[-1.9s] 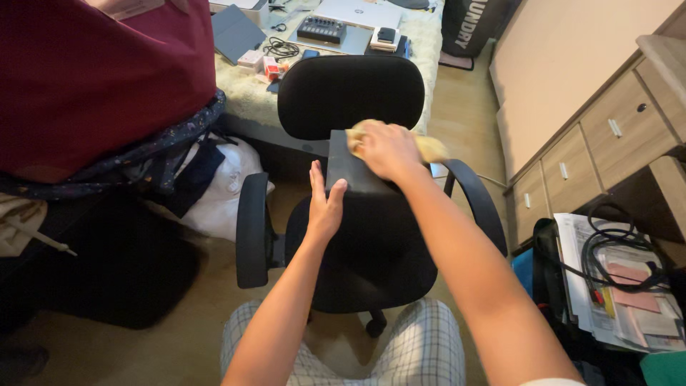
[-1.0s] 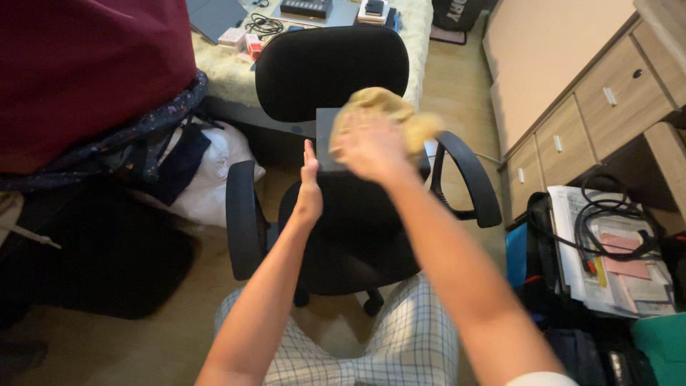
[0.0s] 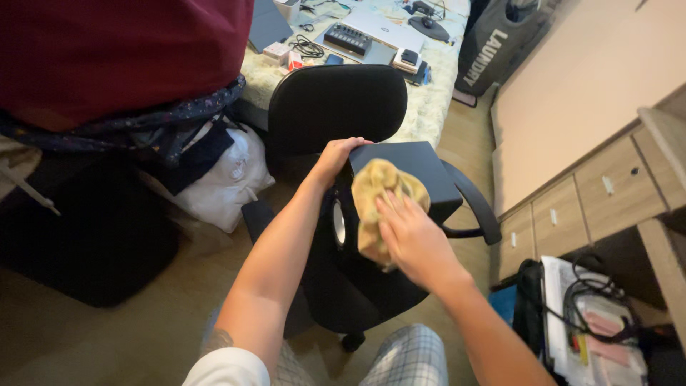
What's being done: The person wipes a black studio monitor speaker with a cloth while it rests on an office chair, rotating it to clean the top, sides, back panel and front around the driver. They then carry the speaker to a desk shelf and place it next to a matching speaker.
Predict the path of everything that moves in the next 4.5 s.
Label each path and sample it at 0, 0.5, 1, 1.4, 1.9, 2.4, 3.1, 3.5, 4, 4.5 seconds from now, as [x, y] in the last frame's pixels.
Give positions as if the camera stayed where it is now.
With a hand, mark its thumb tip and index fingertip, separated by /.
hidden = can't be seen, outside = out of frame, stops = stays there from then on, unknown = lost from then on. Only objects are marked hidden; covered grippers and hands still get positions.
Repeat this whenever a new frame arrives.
black studio monitor speaker: [386, 198] [389, 207] [404, 213] [390, 209] [393, 205] [393, 208] [403, 191] [401, 188] [411, 185] [401, 184]
yellow cleaning cloth: [386, 204] [411, 168] [374, 194] [431, 193] [449, 177] [447, 190] [413, 221] [416, 217] [404, 247] [411, 225]
left hand: [360, 139]/[373, 147] [363, 142]/[377, 147] [368, 143]/[375, 156] [365, 138]/[385, 151] [373, 135]/[390, 150] [379, 141]/[395, 154] [376, 146]/[380, 157] [372, 149]/[381, 157] [374, 154]/[381, 156] [367, 153]/[374, 154]
right hand: [385, 230]/[383, 211] [388, 166]/[397, 151] [351, 201]/[364, 181] [416, 206]/[419, 197] [429, 162]/[435, 148] [430, 197]/[437, 187] [425, 212]/[430, 210] [389, 210]/[397, 206] [383, 231]/[390, 223] [387, 219]/[396, 209]

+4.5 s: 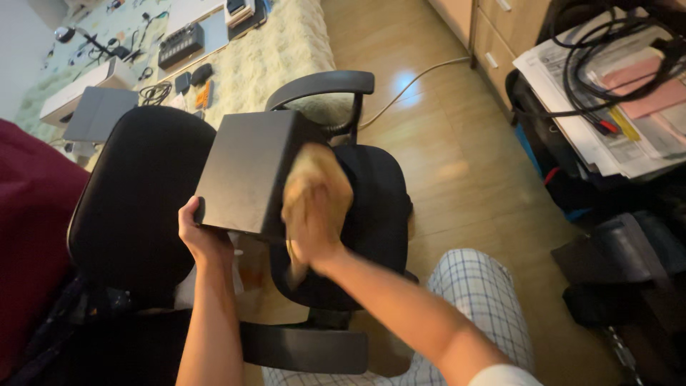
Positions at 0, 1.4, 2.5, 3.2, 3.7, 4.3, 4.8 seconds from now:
black studio monitor speaker: [263, 177] [271, 186] [269, 193] [266, 193] [269, 192] [264, 188] [262, 194]
yellow cleaning cloth: [316, 195] [331, 208] [345, 204] [328, 183] [328, 190] [332, 209] [337, 205]
left hand: [191, 199]/[208, 183] [252, 140]/[238, 134] [249, 139]/[231, 136] [250, 141]/[235, 137] [248, 142]/[235, 140] [249, 143]/[238, 140] [292, 213]/[281, 161]
right hand: [288, 216]/[288, 197] [306, 234]/[313, 210] [322, 202]/[340, 186] [320, 174]/[319, 170] [310, 200]/[316, 190] [305, 212]/[319, 198] [315, 209]/[324, 185]

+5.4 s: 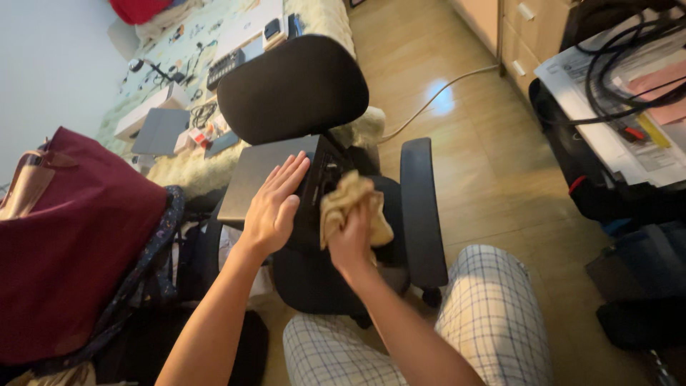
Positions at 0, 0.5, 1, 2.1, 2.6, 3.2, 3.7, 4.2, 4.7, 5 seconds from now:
black studio monitor speaker: [285, 188] [281, 199] [277, 217] [265, 226] [272, 219] [283, 202] [293, 202] [297, 196] stops
yellow cleaning cloth: [353, 207] [325, 139] [351, 238] [342, 174] [343, 217] [358, 196] [378, 201] [370, 266] [381, 229] [379, 208]
left hand: [297, 197]/[305, 160] [297, 193]/[302, 165] [296, 198]/[291, 164] [280, 196]/[283, 180] [297, 188]/[295, 167] [311, 191]/[304, 163] [313, 187]/[308, 160] [314, 181]/[308, 157] [317, 177]/[311, 152] [317, 175]/[309, 151]
right hand: [326, 211]/[340, 189] [298, 132]/[307, 119] [334, 244]/[332, 234] [331, 173]/[322, 174] [324, 243]/[326, 225] [338, 210]/[339, 196] [366, 193]/[369, 177] [359, 277]/[353, 273] [373, 236]/[371, 238] [370, 204]/[367, 202]

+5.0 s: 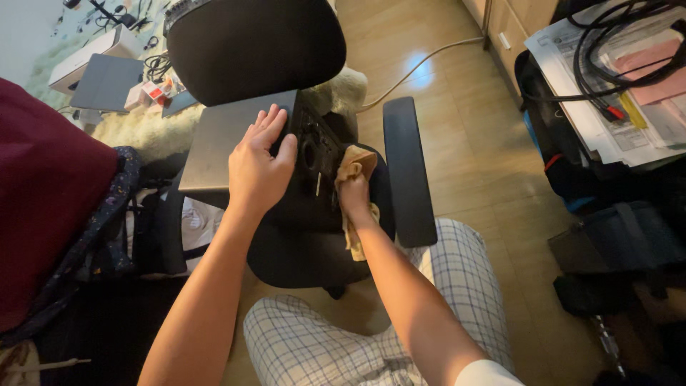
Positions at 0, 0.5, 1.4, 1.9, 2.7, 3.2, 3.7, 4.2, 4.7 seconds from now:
black studio monitor speaker: [273, 161] [269, 156] [266, 157] [259, 165] stops
yellow cleaning cloth: [356, 180] [330, 210] [333, 201] [343, 164] [302, 220] [337, 226] [356, 161] [294, 234] [307, 207]
black office chair: [311, 193] [311, 193] [311, 193] [311, 193] [311, 193] [311, 193] [325, 189] [323, 189] [313, 189]
left hand: [289, 138]/[282, 111] [280, 127]/[281, 111] [279, 129]/[286, 116] [278, 129]/[284, 117] [243, 126]/[255, 112] [174, 175]/[176, 166] [192, 257]/[157, 246] [197, 268]/[155, 261] [198, 263]/[152, 256]
right hand: [347, 175]/[344, 173] [317, 222]/[315, 211] [309, 223]/[310, 192] [322, 167]/[332, 145] [278, 242]/[291, 217] [342, 237]/[336, 224] [347, 167]/[344, 166] [255, 215]/[246, 214] [354, 187]/[329, 164]

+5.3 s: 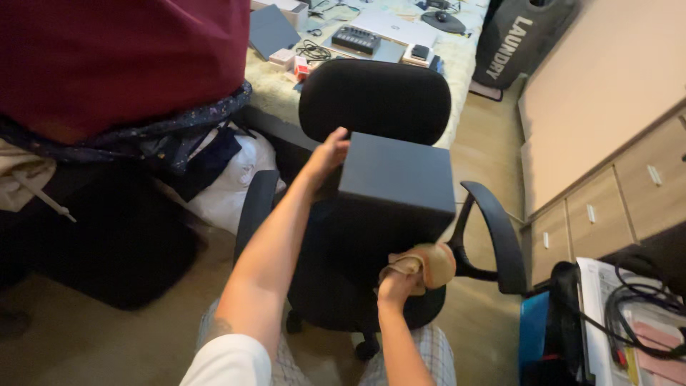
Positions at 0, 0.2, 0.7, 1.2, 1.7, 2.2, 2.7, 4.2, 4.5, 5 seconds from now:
black studio monitor speaker: [391, 198] [399, 195] [420, 202] [394, 178] [398, 183] [399, 184] [391, 189] [405, 195] [396, 192] [394, 194]
yellow cleaning cloth: [423, 265] [413, 261] [428, 251] [436, 192] [445, 133] [456, 177] [343, 157] [382, 217] [401, 226] [428, 253]
left hand: [341, 129]/[357, 145] [348, 134]/[372, 158] [358, 138]/[374, 155] [343, 185]/[339, 169] [367, 205]/[353, 190] [347, 199]/[357, 185] [281, 183]/[320, 177] [422, 163]/[410, 137] [422, 168]/[406, 144] [422, 168]/[400, 142]
right hand: [406, 254]/[406, 250] [420, 251]/[422, 253] [440, 234]/[453, 228] [426, 152]/[419, 145] [435, 145]/[421, 140] [440, 202]/[437, 189] [315, 150]/[304, 133] [354, 235]/[357, 213] [388, 244]/[397, 222] [401, 260]/[424, 253]

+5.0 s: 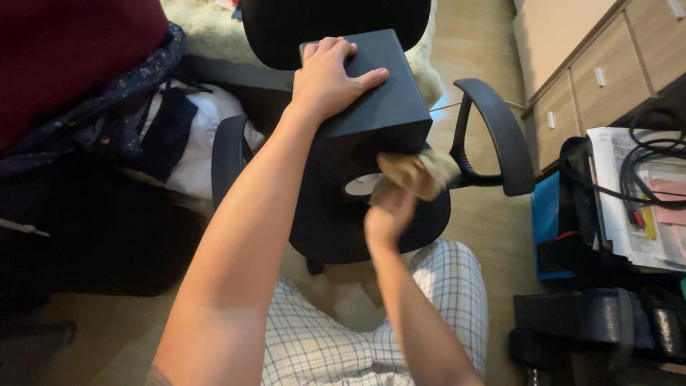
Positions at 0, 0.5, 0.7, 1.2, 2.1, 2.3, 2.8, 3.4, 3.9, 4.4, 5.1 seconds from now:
black studio monitor speaker: [364, 118] [366, 120] [366, 118] [365, 121] [362, 120] [359, 124] [359, 115] [359, 109] [354, 109] [365, 100] [365, 112]
yellow cleaning cloth: [418, 174] [344, 215] [367, 216] [421, 189] [382, 268] [427, 238] [446, 182] [436, 181] [436, 181] [436, 181] [440, 212]
left hand: [384, 77]/[350, 51] [385, 80]/[350, 52] [383, 79]/[348, 51] [379, 82]/[344, 53] [372, 80]/[344, 51] [300, 40]/[300, 33] [285, 68]/[309, 74] [290, 52]/[313, 61] [266, 87]/[284, 95] [356, 117]/[305, 128] [364, 65]/[357, 42]
right hand: [393, 188]/[416, 172] [332, 235]/[329, 219] [371, 231]/[366, 219] [392, 189]/[413, 182] [400, 241]/[389, 241] [437, 223]/[447, 206] [451, 160]/[465, 141] [402, 120]/[423, 106] [432, 48]/[418, 47] [397, 30]/[386, 38] [452, 189]/[450, 174]

